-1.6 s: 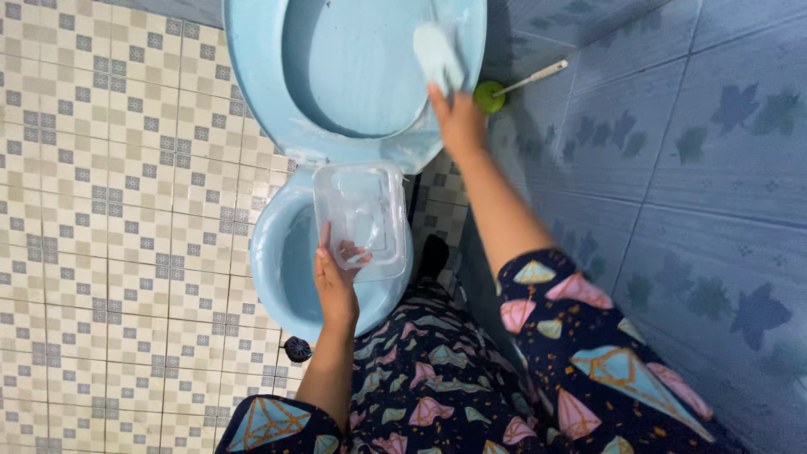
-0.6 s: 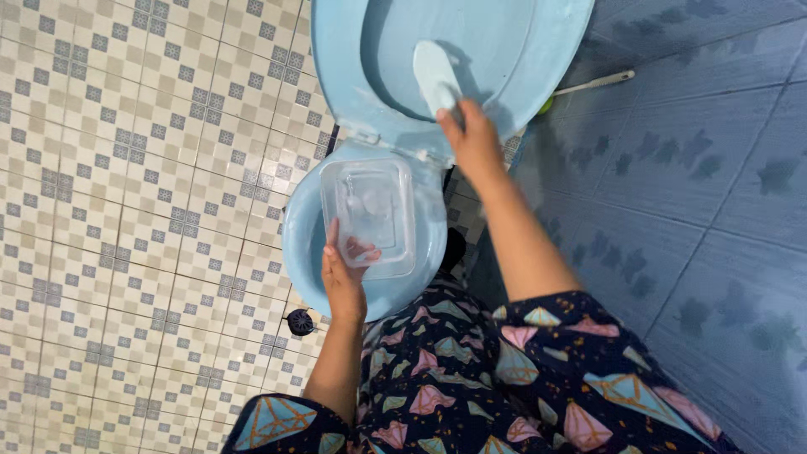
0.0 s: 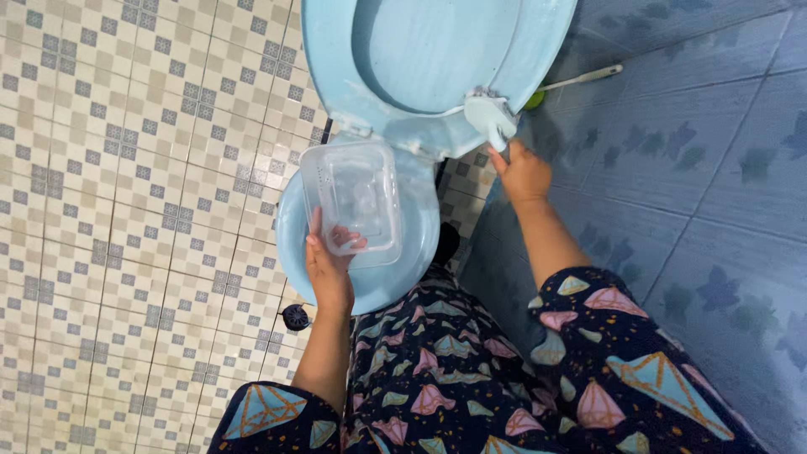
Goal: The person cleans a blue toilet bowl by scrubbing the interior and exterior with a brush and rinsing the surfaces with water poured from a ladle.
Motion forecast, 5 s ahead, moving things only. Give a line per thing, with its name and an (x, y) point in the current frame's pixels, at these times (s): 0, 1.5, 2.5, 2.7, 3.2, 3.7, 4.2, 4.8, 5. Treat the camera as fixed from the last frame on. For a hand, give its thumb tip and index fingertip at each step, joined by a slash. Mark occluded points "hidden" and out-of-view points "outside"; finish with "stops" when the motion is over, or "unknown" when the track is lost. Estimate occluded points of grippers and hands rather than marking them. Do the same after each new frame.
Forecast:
clear plastic container: (353, 203) (277, 250) (261, 270) (273, 279) (329, 296) (360, 306) outside outside outside
pale blue scrub brush with gray handle: (493, 129) (383, 168) (407, 260) (380, 306) (336, 369) (328, 366) (263, 435) outside outside
left hand: (308, 236)/(318, 210) (234, 286)/(249, 256) (213, 308)/(232, 272) (228, 317)/(243, 281) (292, 346)/(298, 308) (290, 338)/(315, 299) (219, 445)/(257, 394) outside outside
right hand: (487, 151)/(509, 151) (380, 183)/(400, 189) (398, 274)/(417, 278) (379, 310)/(394, 309) (333, 410)/(342, 387) (289, 403)/(321, 382) outside outside outside

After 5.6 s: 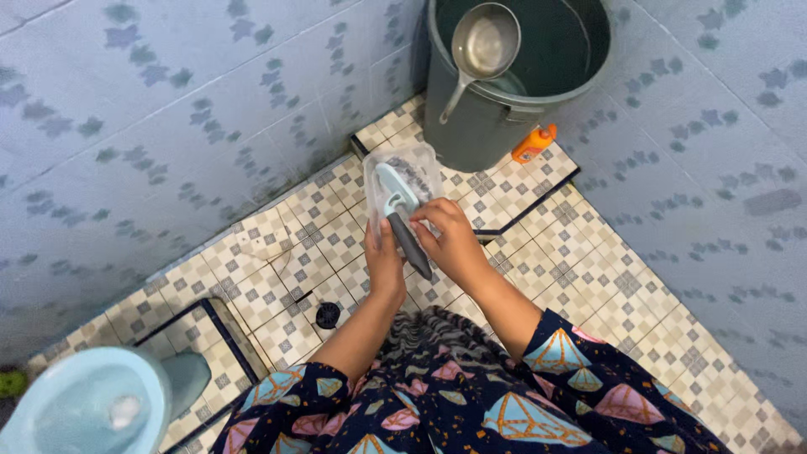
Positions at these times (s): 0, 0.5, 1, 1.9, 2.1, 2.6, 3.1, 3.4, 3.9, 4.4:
clear plastic container: (403, 189) (419, 133) (420, 100) (447, 68) (438, 78) (407, 97) (323, 175) (270, 286) outside outside
pale blue scrub brush with gray handle: (397, 206) (409, 149) (413, 106) (441, 76) (430, 86) (402, 106) (326, 187) (274, 299) outside outside
metal water ladle: (484, 44) (484, 44) (474, 60) (556, 28) (534, 49) (493, 12) (358, 66) (262, 176) (127, 372) outside
left hand: (382, 221)/(380, 210) (394, 154)/(392, 150) (403, 115)/(395, 113) (435, 81)/(427, 81) (427, 95)/(420, 94) (400, 115)/(386, 118) (328, 204)/(316, 209) (279, 318)/(266, 317) outside outside
right hand: (414, 227)/(413, 219) (437, 144)/(438, 138) (448, 106)/(462, 116) (552, 66)/(559, 67) (524, 80)/(531, 85) (502, 42)/(499, 64) (395, 89)/(407, 110) (310, 185)/(329, 199) (181, 349)/(208, 349) outside

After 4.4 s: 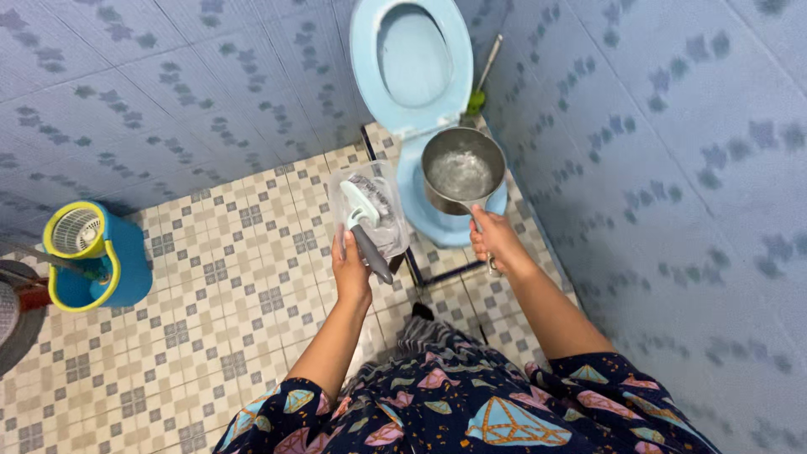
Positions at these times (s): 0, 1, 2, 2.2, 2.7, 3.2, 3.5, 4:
clear plastic container: (368, 211) (322, 53) (317, 42) (319, 40) (326, 44) (331, 41) (328, 41) (316, 44)
pale blue scrub brush with gray handle: (362, 219) (315, 57) (310, 47) (312, 45) (318, 49) (324, 47) (321, 47) (309, 51)
metal water ladle: (463, 170) outside outside outside outside (481, 36) (468, 8) outside
left hand: (347, 233)/(342, 224) (298, 59)/(304, 63) (293, 44)/(298, 55) (297, 45)/(302, 54) (303, 49)/(308, 57) (307, 45)/(312, 53) (304, 46)/(310, 54) (292, 53)/(297, 60)
right hand: (476, 205)/(473, 225) (396, 31)/(395, 48) (411, 13)/(409, 25) (404, 13)/(403, 26) (444, 10)/(444, 15) (483, 65)/(482, 64) (466, 41)/(465, 46) outside/(412, 4)

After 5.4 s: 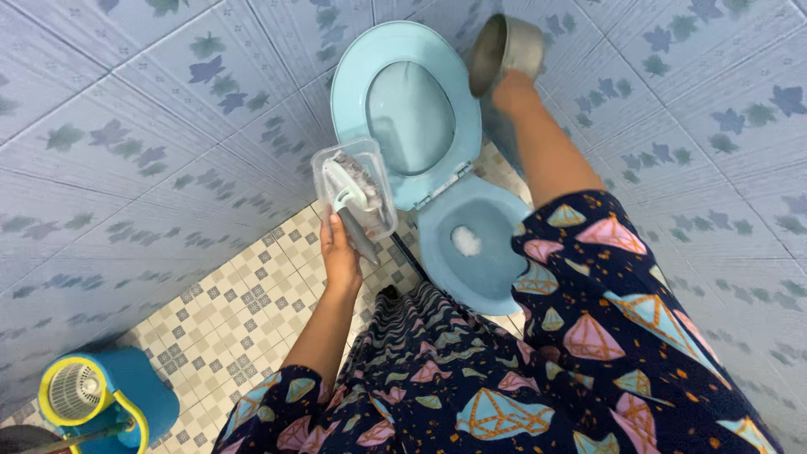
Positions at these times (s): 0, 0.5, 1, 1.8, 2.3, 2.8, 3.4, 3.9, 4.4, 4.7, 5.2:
clear plastic container: (354, 192) (390, 173) (383, 182) (418, 244) (478, 323) (565, 450) outside outside outside outside outside
pale blue scrub brush with gray handle: (347, 202) (383, 178) (376, 189) (410, 252) (467, 329) (550, 453) outside outside outside outside outside
metal water ladle: (506, 57) (482, 140) (442, 148) (532, 179) (606, 320) outside outside outside outside outside outside
left hand: (332, 218)/(332, 205) (365, 191)/(363, 177) (360, 203)/(360, 191) (398, 268)/(392, 251) (451, 346)/(447, 319) outside/(528, 429) outside outside outside outside outside
right hand: (500, 90)/(504, 83) (492, 178)/(498, 172) (455, 194)/(459, 186) (545, 245)/(545, 224) (587, 374)/(584, 362) outside outside outside outside outside outside

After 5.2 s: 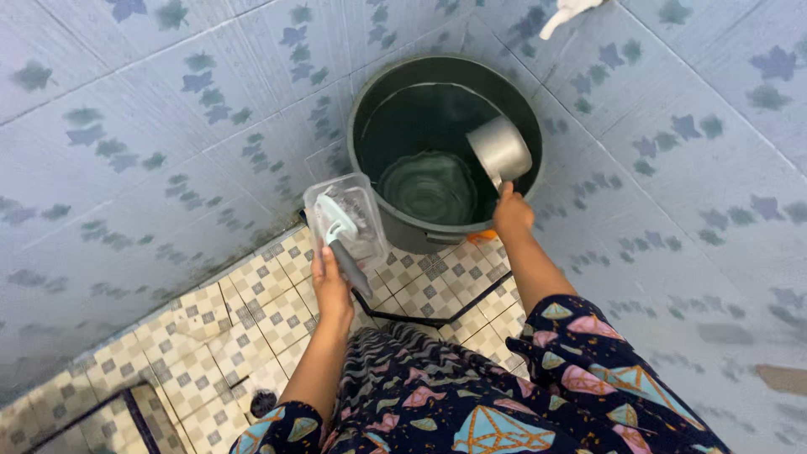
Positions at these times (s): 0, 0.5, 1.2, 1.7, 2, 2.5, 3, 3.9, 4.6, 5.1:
clear plastic container: (345, 224) (316, 266) (209, 397) outside outside outside outside outside outside outside
pale blue scrub brush with gray handle: (338, 233) (311, 279) (209, 409) outside outside outside outside outside outside outside
metal water ladle: (499, 150) (455, 172) (315, 210) (110, 433) outside outside outside outside outside outside
left hand: (325, 249)/(326, 240) (303, 301)/(298, 290) (204, 448)/(201, 428) outside outside outside outside outside outside outside
right hand: (498, 200)/(507, 191) (450, 192)/(455, 208) (351, 235)/(361, 253) (170, 427)/(198, 434) outside outside outside outside outside outside

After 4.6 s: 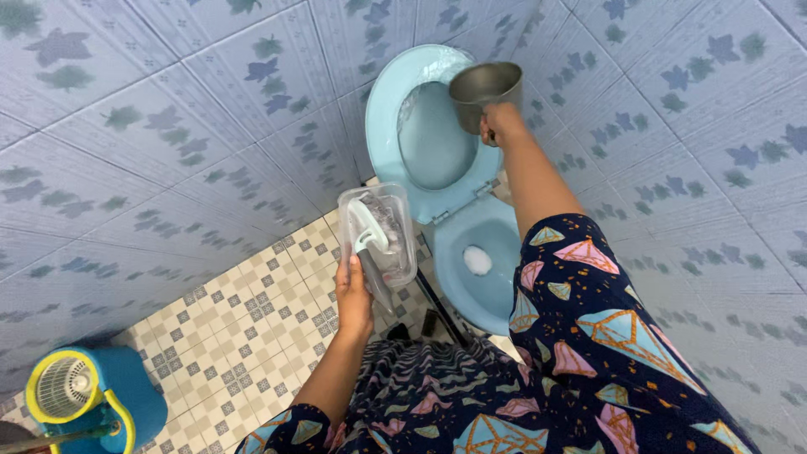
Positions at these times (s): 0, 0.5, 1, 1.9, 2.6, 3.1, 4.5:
clear plastic container: (377, 237) (397, 236) (404, 255) (406, 254) (395, 241) (403, 244) (502, 378)
pale blue scrub brush with gray handle: (368, 241) (388, 240) (396, 261) (397, 260) (386, 245) (395, 252) (491, 380)
metal water ladle: (485, 96) (521, 158) (497, 197) (492, 179) (450, 44) (528, 112) (602, 374)
left hand: (352, 257)/(352, 242) (372, 258)/(368, 244) (381, 279)/(375, 261) (384, 277)/(378, 263) (373, 264)/(369, 249) (381, 268)/(376, 254) (474, 402)/(469, 372)
right hand: (484, 109)/(485, 118) (518, 169)/(519, 177) (501, 214)/(505, 219) (492, 203)/(501, 205) (445, 86)/(453, 81) (521, 155)/(532, 149) (597, 421)/(583, 415)

